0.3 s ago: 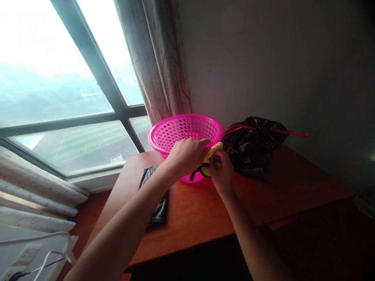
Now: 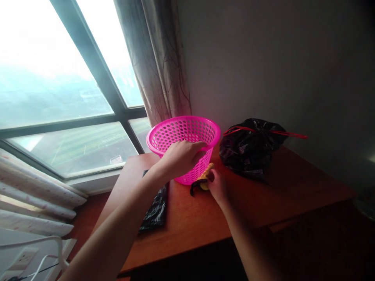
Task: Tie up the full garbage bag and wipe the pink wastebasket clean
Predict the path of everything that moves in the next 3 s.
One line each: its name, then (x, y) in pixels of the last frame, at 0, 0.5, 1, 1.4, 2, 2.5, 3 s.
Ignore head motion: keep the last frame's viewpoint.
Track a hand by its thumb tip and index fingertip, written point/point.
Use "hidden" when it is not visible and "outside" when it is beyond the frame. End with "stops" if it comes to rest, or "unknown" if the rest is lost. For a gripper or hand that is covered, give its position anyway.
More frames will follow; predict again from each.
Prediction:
yellow and black cleaning cloth: (203, 180) (207, 163) (205, 175) (211, 162) (203, 181) (209, 162) (211, 174)
left hand: (204, 152)/(208, 146) (189, 158)/(200, 153) (176, 156)/(187, 157) (163, 153)/(174, 156) (204, 154)/(208, 140) (205, 152)/(207, 147) (197, 159)/(206, 154)
right hand: (204, 175)/(205, 172) (211, 158)/(213, 157) (208, 169)/(210, 168) (215, 157)/(218, 155) (206, 177)/(208, 176) (212, 156)/(214, 154) (211, 166)/(213, 164)

